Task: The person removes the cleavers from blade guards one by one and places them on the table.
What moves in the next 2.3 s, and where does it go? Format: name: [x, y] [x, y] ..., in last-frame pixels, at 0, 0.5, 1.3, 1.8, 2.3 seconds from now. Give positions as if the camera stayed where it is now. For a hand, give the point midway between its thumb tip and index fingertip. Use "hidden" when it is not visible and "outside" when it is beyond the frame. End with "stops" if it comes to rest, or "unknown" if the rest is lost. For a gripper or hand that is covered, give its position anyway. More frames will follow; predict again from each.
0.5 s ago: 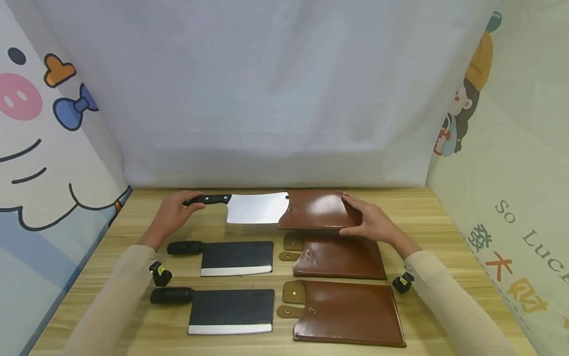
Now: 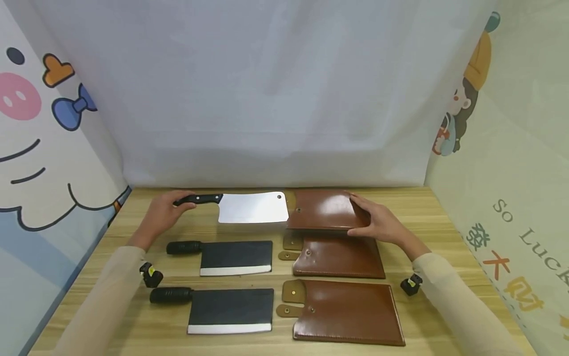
silver cleaver with black handle: [236, 206] [230, 209] [230, 216] stops
left hand: [198, 198] [192, 200] [194, 205] [194, 208] [195, 211]

